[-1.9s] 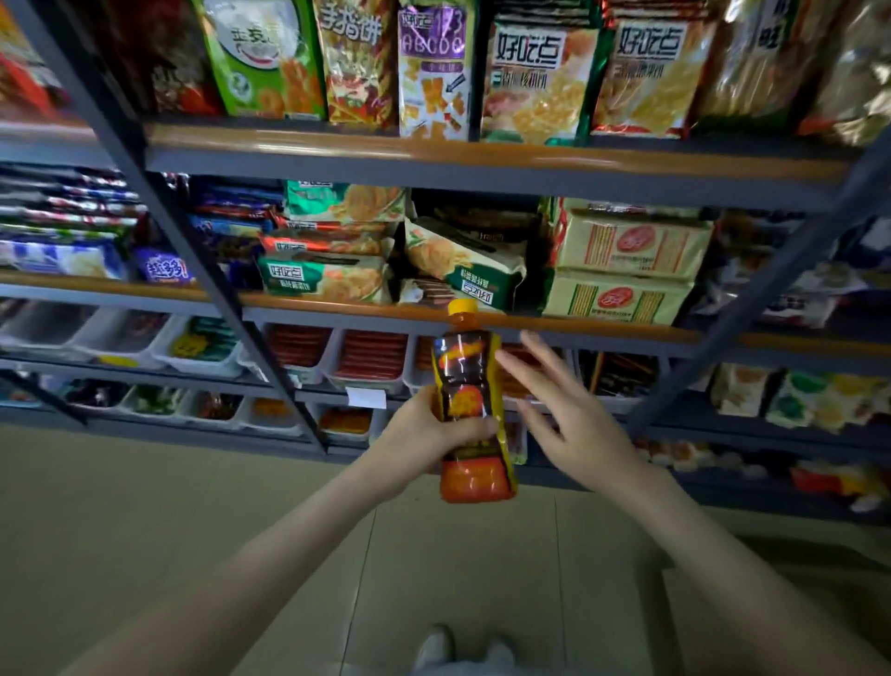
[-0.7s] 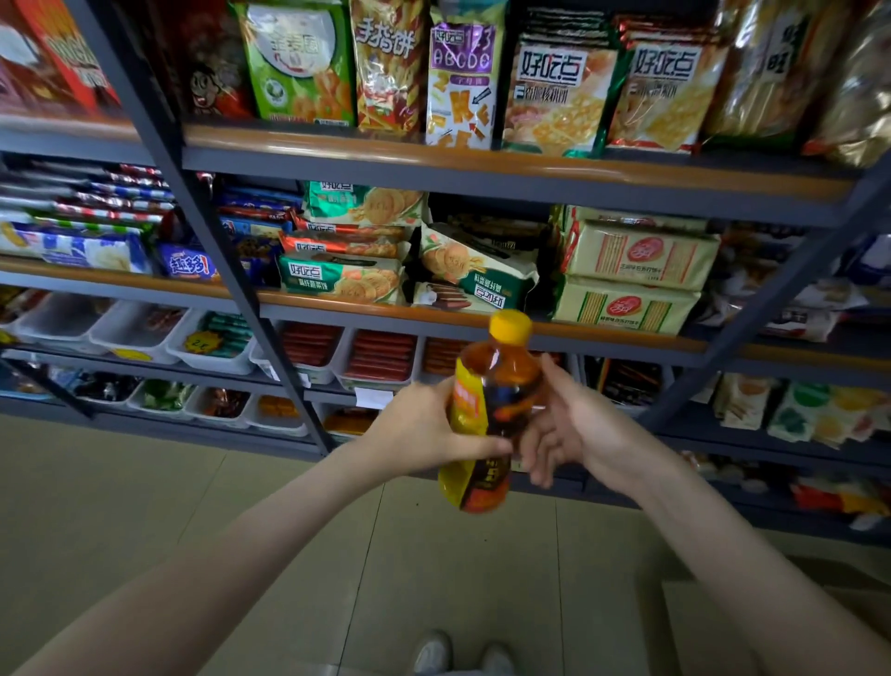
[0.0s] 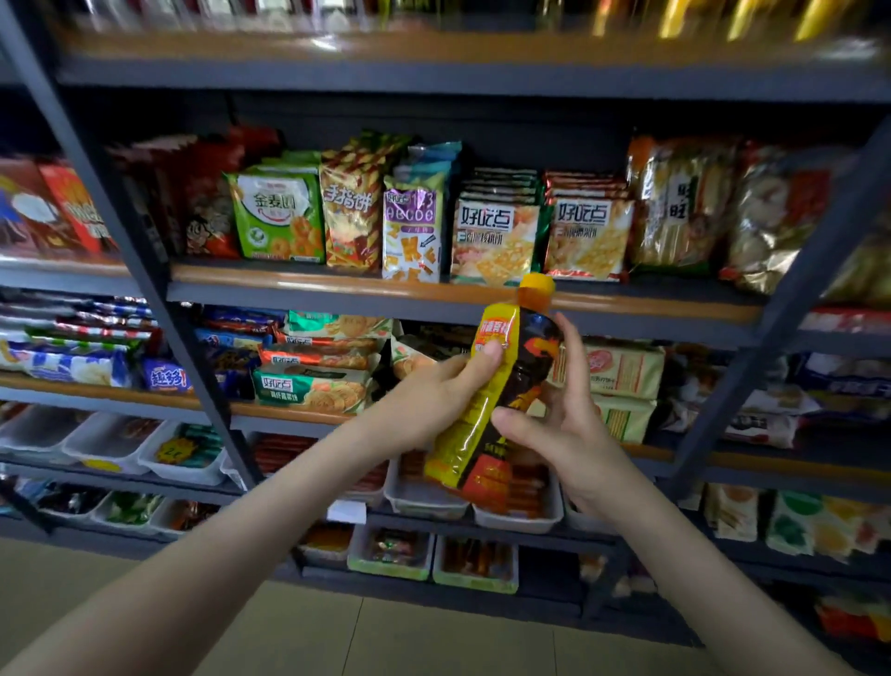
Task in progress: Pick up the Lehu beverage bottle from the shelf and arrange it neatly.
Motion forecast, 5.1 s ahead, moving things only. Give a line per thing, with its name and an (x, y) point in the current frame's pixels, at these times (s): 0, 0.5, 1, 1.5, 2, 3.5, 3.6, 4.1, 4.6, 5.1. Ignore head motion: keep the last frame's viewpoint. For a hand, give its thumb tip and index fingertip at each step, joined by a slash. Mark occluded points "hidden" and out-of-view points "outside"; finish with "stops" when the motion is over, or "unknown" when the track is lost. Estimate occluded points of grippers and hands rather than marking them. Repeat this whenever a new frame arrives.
Lehu bottle with yellow cap: (497, 393) outside outside outside outside stops
Lehu bottle with yellow cap: hidden outside outside outside outside (357, 404) (355, 420) (364, 419) (378, 444) (398, 392)
left hand: (510, 339)/(504, 376) outside outside outside outside (364, 459)/(364, 384) (374, 455)/(373, 402) (376, 393)/(389, 411) (374, 400)/(397, 419) (377, 383)/(367, 387)
right hand: (500, 416)/(551, 310) outside (515, 0)/outside (528, 14)/outside outside (311, 354)/(317, 348) (328, 351)/(341, 324) (331, 448)/(374, 367) (366, 394)/(373, 381) (398, 419)/(414, 394)

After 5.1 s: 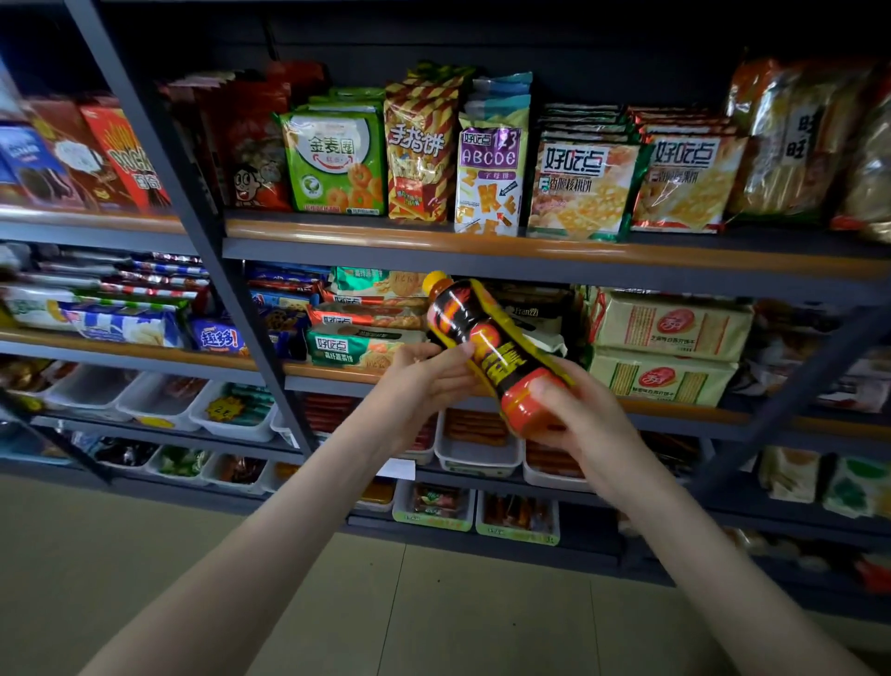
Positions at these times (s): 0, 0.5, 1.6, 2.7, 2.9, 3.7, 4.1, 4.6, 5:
Lehu bottle with yellow cap: (496, 354) (521, 309) outside outside stops
Lehu bottle with yellow cap: hidden hidden outside outside outside (633, 183) (587, 328) (522, 368) (510, 374)
left hand: (479, 345)/(454, 348) (548, 317)/(527, 301) outside outside outside (624, 276)/(577, 167) (546, 401)/(531, 313) (543, 357)/(537, 353) (518, 344)/(510, 365)
right hand: (512, 384)/(520, 356) (552, 298)/(576, 226) outside outside outside (634, 198)/(662, 43) (610, 301)/(612, 282) (520, 353)/(514, 288) (490, 386)/(518, 304)

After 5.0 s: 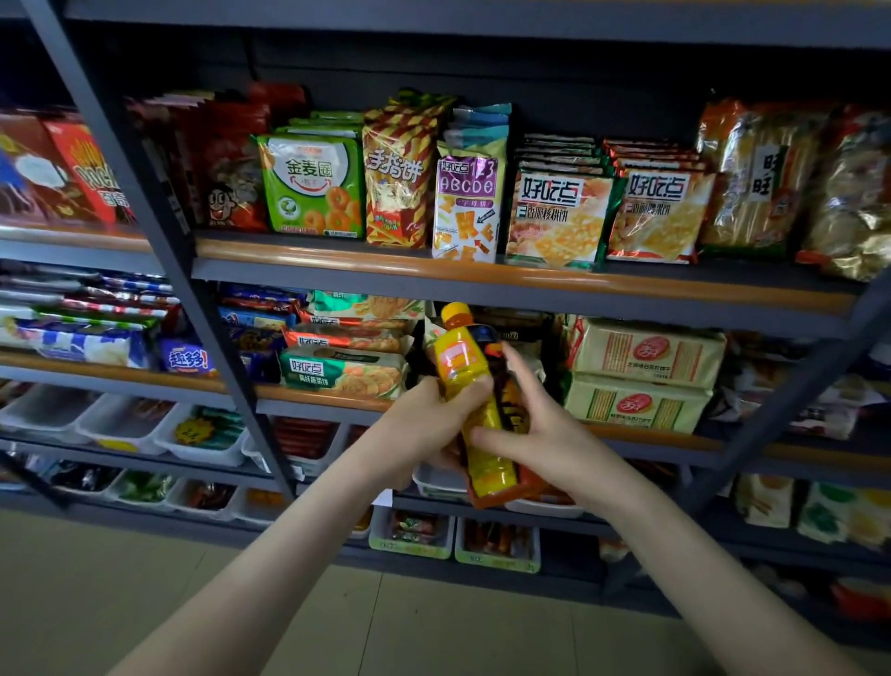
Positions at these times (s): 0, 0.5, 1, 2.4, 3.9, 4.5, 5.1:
Lehu bottle with yellow cap: (483, 407) (508, 404) (534, 354) outside outside stops
Lehu bottle with yellow cap: outside outside outside outside outside (552, 250) (527, 489)
left hand: (491, 376)/(483, 396) (506, 376)/(510, 391) (522, 357)/(520, 338) outside outside (559, 333)/(542, 242) (560, 543)/(556, 505)
right hand: (462, 421)/(492, 335) (519, 380)/(483, 401) (525, 378)/(584, 278) outside outside (600, 194)/(596, 130) (540, 419)/(521, 391)

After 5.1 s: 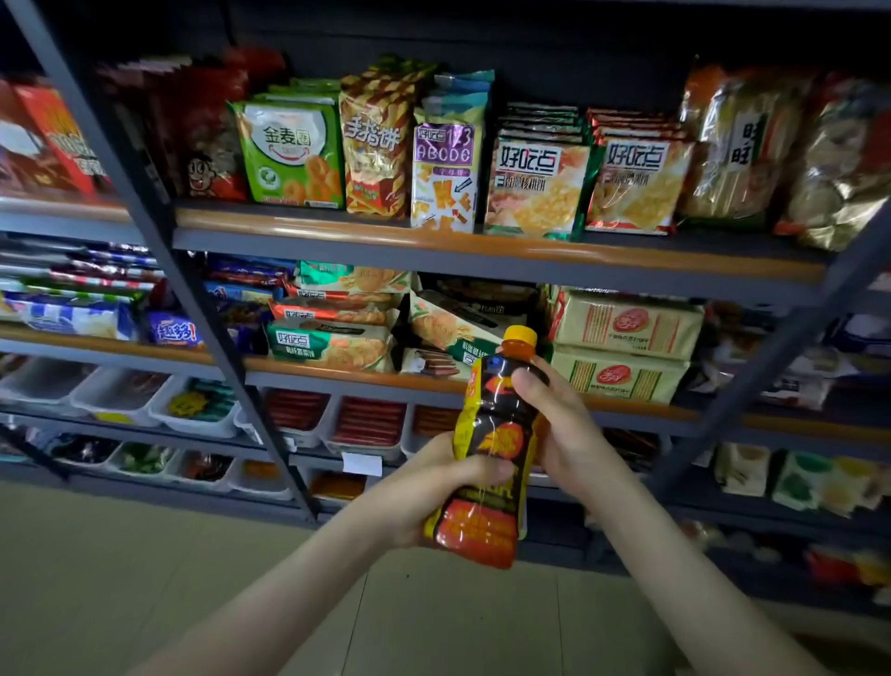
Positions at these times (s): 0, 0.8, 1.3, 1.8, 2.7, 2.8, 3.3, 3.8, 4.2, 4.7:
Lehu bottle with yellow cap: (493, 446) (424, 413) (460, 423) (485, 416) (493, 178) (473, 119) outside outside outside outside
left hand: (514, 489)/(518, 459) (447, 456)/(446, 413) (453, 376)/(477, 411) (470, 383)/(486, 387) (480, 207)/(478, 79) (456, 156)/(461, 14) outside outside outside outside
right hand: (498, 375)/(489, 353) (412, 398)/(443, 311) (434, 398)/(438, 373) (507, 406)/(479, 392) (464, 203)/(554, 87) (451, 152)/(543, 8) outside outside outside outside

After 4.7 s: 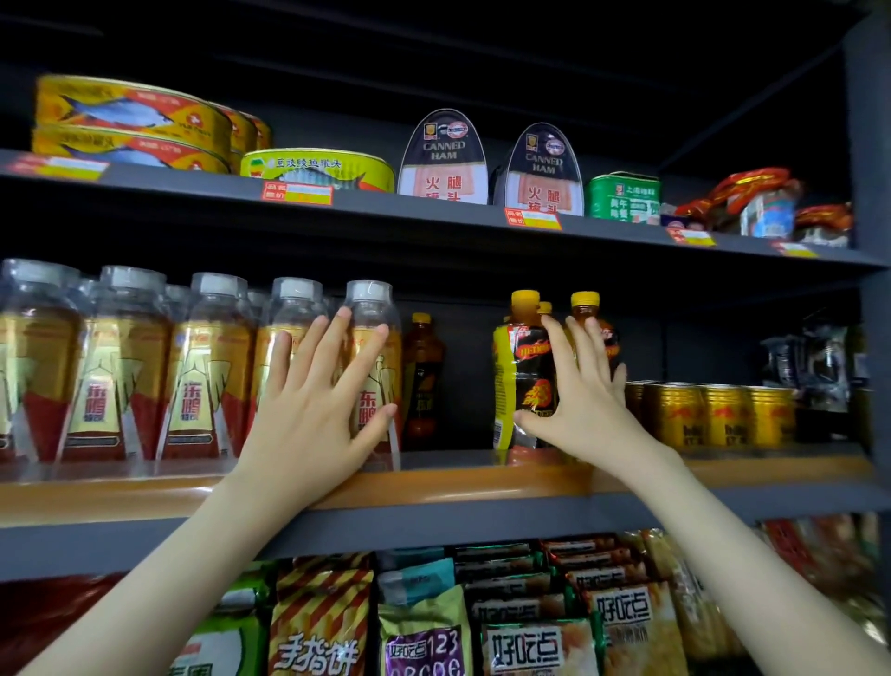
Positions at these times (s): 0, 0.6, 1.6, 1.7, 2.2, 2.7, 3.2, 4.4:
Lehu bottle with yellow cap: (420, 379) hidden (441, 382) (442, 381) (444, 363) (590, 578) outside outside
left hand: (391, 400)/(377, 326) (385, 370)/(377, 292) (389, 382)/(385, 308) (388, 383)/(385, 309) (385, 404)/(379, 319) outside/(569, 541) outside outside
right hand: (511, 406)/(550, 308) (421, 359)/(422, 282) (433, 361)/(422, 324) (435, 362)/(422, 322) (426, 365)/(417, 306) outside/(613, 535) outside outside

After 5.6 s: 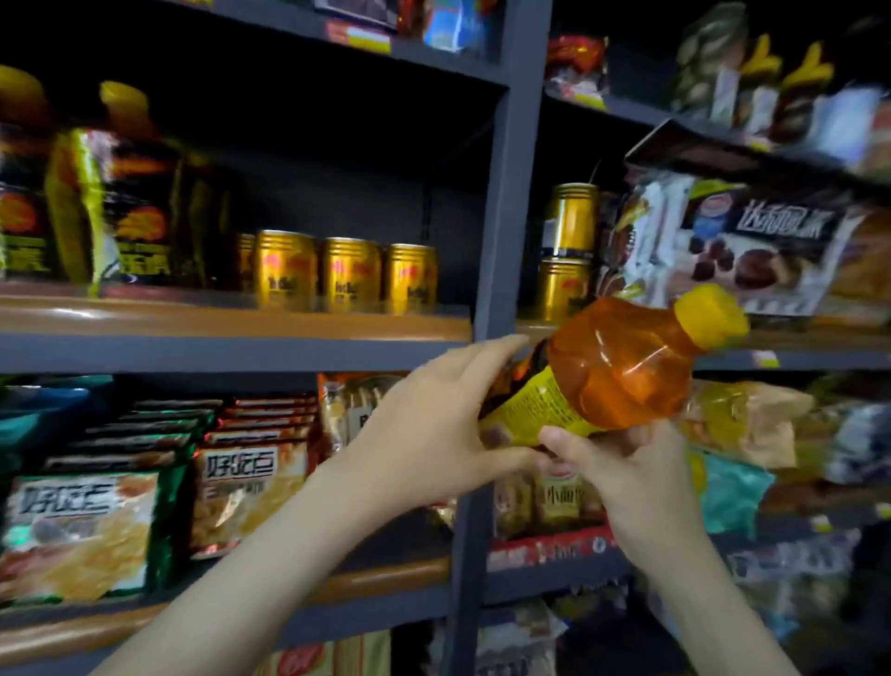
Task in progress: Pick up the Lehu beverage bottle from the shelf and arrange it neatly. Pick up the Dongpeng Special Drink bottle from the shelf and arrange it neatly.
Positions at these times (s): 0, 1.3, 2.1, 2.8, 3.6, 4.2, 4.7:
Lehu bottle with yellow cap: (606, 376) (545, 241) hidden hidden hidden hidden hidden
left hand: (551, 455)/(531, 337) (479, 299)/(471, 260) outside outside outside outside outside
right hand: (522, 436)/(557, 405) (530, 278)/(581, 202) outside outside outside outside outside

